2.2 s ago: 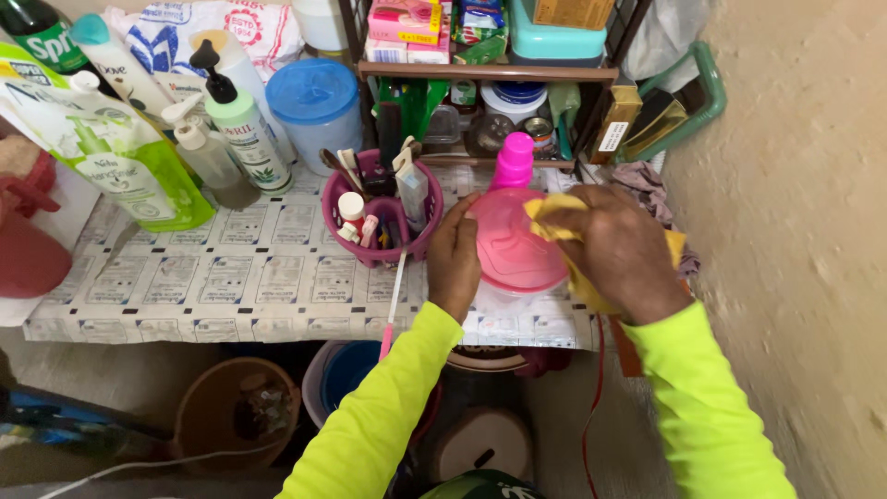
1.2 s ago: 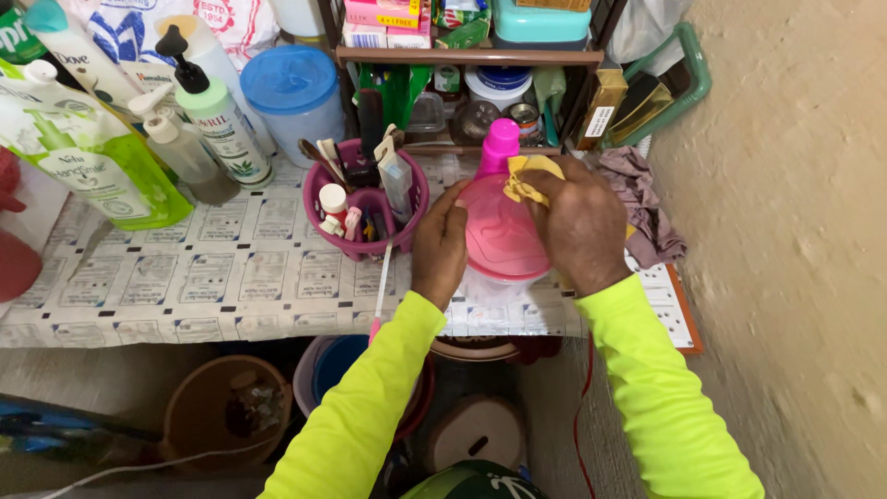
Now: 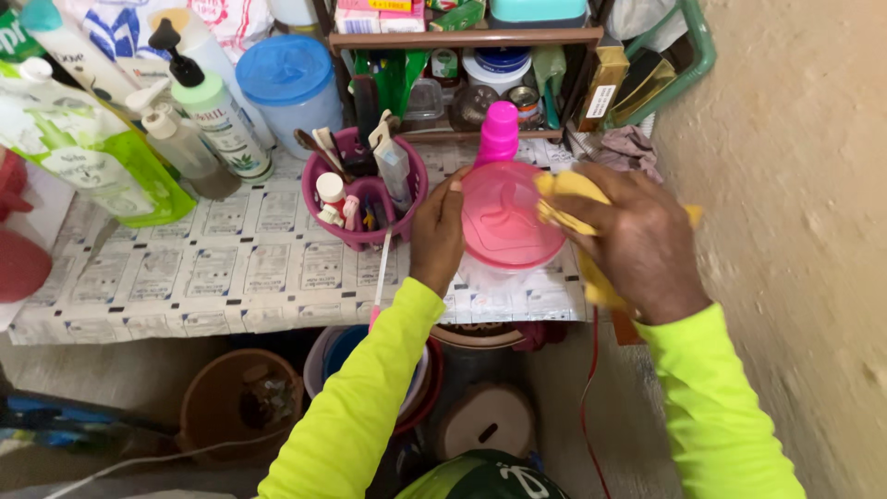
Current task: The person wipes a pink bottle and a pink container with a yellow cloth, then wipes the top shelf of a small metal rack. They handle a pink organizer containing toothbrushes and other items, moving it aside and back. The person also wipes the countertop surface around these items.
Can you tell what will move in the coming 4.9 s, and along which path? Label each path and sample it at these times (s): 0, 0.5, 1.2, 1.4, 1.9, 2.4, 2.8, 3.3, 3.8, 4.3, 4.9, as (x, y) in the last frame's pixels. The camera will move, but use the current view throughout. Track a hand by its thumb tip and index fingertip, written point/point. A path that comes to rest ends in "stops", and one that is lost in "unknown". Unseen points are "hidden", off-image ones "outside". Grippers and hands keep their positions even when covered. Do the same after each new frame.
yellow cloth: (574, 202) (485, 198) (546, 174) (544, 194) (534, 188) (548, 235) (585, 190) (566, 178) (584, 291) (577, 331) (483, 306)
clear container with pink lid: (509, 222) (493, 246) (510, 224) (509, 224) (516, 232) (509, 231) (525, 231) (530, 238) (537, 237) (541, 234) (546, 232)
left hand: (457, 185)/(471, 170) (459, 185)/(474, 172) (458, 187)/(469, 171) (457, 189)/(468, 171) (464, 192)/(475, 174) (464, 194)/(476, 176) (473, 194)/(476, 173) (502, 192)/(496, 162) (500, 194)/(499, 167) (497, 199)/(496, 169) (511, 366)/(483, 275)
right hand: (549, 233)/(545, 205) (486, 220)/(476, 205) (532, 198)/(530, 179) (534, 218)/(529, 197) (527, 214)/(518, 193) (557, 264)/(530, 241) (572, 219)/(559, 197) (551, 201)/(546, 176) (607, 261)/(612, 229) (608, 283)/(619, 257) (520, 394)/(512, 262)

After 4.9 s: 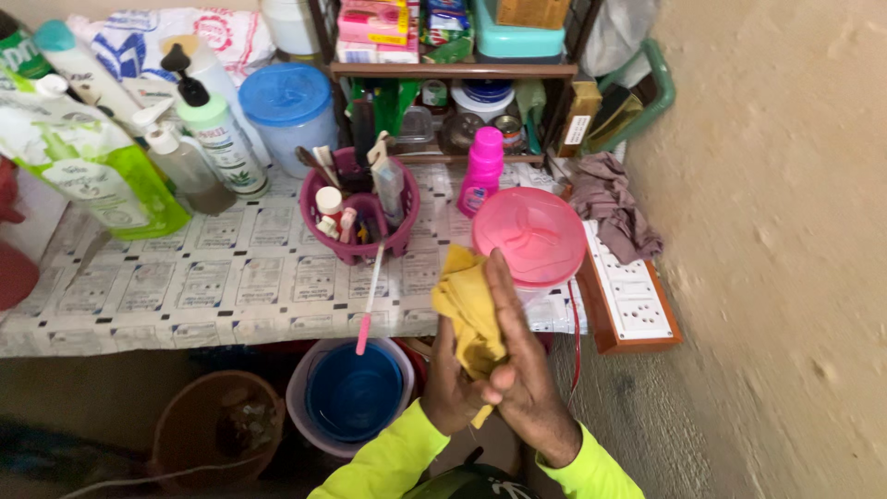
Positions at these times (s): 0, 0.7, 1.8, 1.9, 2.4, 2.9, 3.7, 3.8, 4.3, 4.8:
yellow cloth: (470, 308) (457, 227) (470, 284) (468, 279) (460, 265) (472, 285) (582, 218) (576, 216) (530, 249) (508, 248)
clear container with pink lid: (528, 238) (511, 232) (507, 237) (508, 237) (498, 242) (496, 237) (541, 247) (538, 248) (491, 224) (484, 243)
left hand: (495, 366)/(469, 284) (453, 234)/(446, 205) (467, 282)/(463, 268) (469, 281)/(462, 263) (463, 258)/(461, 242) (472, 265)/(466, 250) (556, 213)/(526, 161) (544, 213)/(520, 166) (500, 201)/(488, 168) (490, 205)/(499, 173)
right hand: (505, 382)/(498, 267) (498, 224)/(521, 176) (505, 218)/(533, 179) (507, 217)/(539, 180) (508, 223)/(516, 189) (510, 223)/(519, 189) (564, 241)/(578, 193) (567, 235)/(583, 191) (531, 209)/(540, 172) (518, 206)/(528, 177)

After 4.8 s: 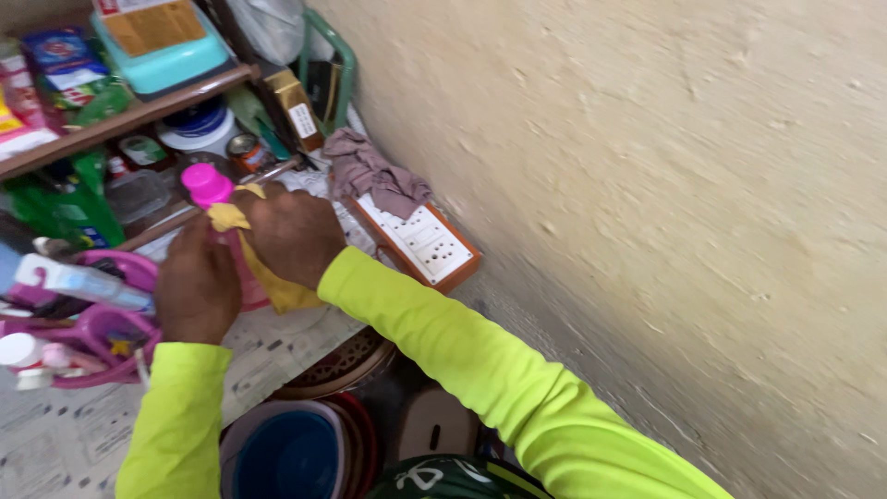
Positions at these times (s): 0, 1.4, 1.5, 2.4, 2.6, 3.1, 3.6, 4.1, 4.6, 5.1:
yellow cloth: (263, 270) (288, 268) (283, 259) (285, 257) (285, 262) (328, 287) (329, 307) (307, 352) (282, 361) (247, 356)
clear container with pink lid: (247, 277) (272, 298) (270, 296) (292, 302) (283, 305) (280, 258) (278, 257) (279, 253) (224, 271) (229, 282)
left hand: (220, 243)/(211, 210) (255, 231)/(244, 218) (255, 225)/(241, 209) (247, 230)/(228, 213) (250, 228)/(230, 210) (237, 231)/(210, 205) (234, 232)/(206, 206) (234, 232)/(207, 207) (293, 386)/(238, 327) (194, 354)/(195, 327)
right hand: (244, 230)/(237, 200) (277, 246)/(271, 214) (283, 255)/(277, 215) (253, 220)/(268, 200) (266, 231)/(282, 209) (329, 235)/(341, 213) (329, 253)/(338, 249) (309, 321)/(324, 308) (270, 344)/(265, 308) (228, 281)/(217, 217)

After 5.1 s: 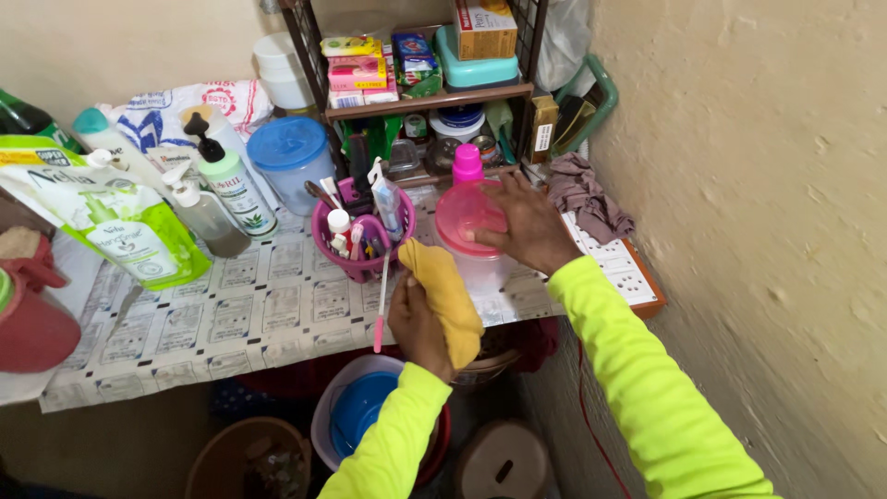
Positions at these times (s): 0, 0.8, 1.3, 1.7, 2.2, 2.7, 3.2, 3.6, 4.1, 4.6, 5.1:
yellow cloth: (443, 298) (474, 286) (448, 289) (450, 293) (451, 273) (444, 264) (454, 300) (458, 297) (442, 293) (467, 314) (456, 311)
clear container with pink lid: (474, 233) (471, 229) (476, 235) (481, 236) (489, 238) (487, 238) (495, 242) (498, 244) (491, 247) (487, 240) (487, 253)
left hand: (414, 278)/(417, 259) (482, 284)/(455, 269) (422, 265)/(425, 249) (427, 268)/(430, 253) (434, 246)/(434, 230) (436, 247)/(437, 238) (438, 251)/(444, 256) (441, 245)/(451, 242) (433, 244)/(439, 243) (458, 293)/(452, 289) (445, 280)/(447, 271)
right hand: (468, 233)/(479, 183) (464, 241)/(480, 190) (482, 257)/(469, 197) (437, 265)/(470, 197) (481, 263)/(471, 213) (477, 272)/(460, 213) (464, 266)/(464, 207) (452, 241)/(461, 200) (449, 239)/(458, 198) (446, 226)/(462, 191) (457, 243)/(476, 193)

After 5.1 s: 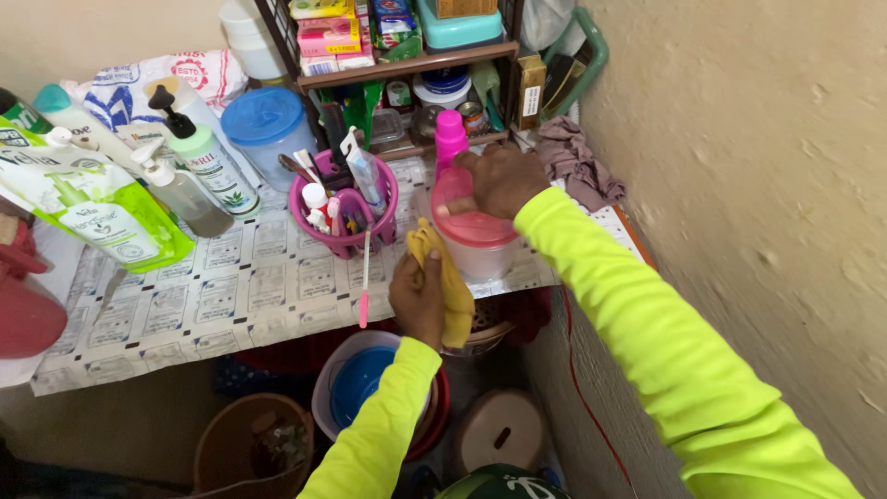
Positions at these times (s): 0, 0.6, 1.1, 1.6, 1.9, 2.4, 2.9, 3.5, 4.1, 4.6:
yellow cloth: (446, 284) (439, 267) (412, 260) (433, 276) (433, 280) (441, 280) (437, 291) (429, 196) (536, 188) (524, 241)
clear container with pink lid: (477, 225) (474, 229) (451, 221) (455, 224) (455, 225) (454, 219) (446, 221) (463, 222) stops
left hand: (434, 254)/(436, 245) (427, 244)/(421, 233) (410, 242)/(403, 233) (425, 261)/(416, 249) (420, 252)/(419, 244) (432, 262)/(428, 253) (433, 266)/(427, 258) (419, 196)/(436, 180) (500, 209)/(467, 172) (456, 107)/(413, 55)
right hand: (446, 215)/(464, 163) (449, 191)/(460, 169) (477, 171)/(497, 181) (449, 178)/(437, 162) (444, 187)/(453, 167) (464, 180)/(465, 164) (454, 184)/(461, 170) (442, 224)/(449, 156) (542, 165)/(547, 131) (482, 82)/(487, 47)

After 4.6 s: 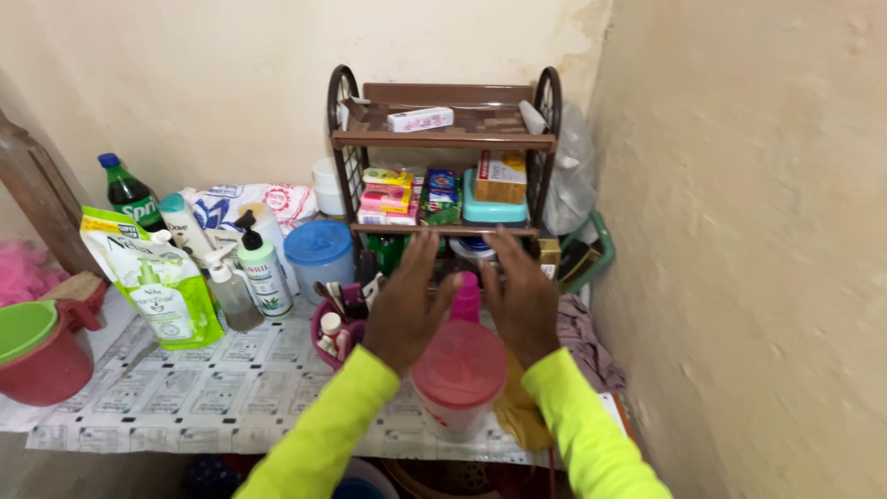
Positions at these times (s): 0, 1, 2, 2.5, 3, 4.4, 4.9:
small white toothpaste box: (420, 119) (390, 86) (438, 339) stops
brown patterned shelf liner: (464, 119) (464, 119) (464, 119) (442, 122) (451, 117) (43, 392) (99, 398)
left hand: (456, 282)/(430, 235) (375, 80)/(374, 86) (336, 159)/(358, 145) (330, 108)/(344, 106) (321, 66)/(328, 64) outside outside
right hand: (484, 263)/(492, 237) (403, 109)/(415, 68) (456, 147)/(461, 123) (360, 129)/(367, 98) (359, 128)/(380, 91) (67, 358)/(44, 356) (110, 386)/(111, 381)

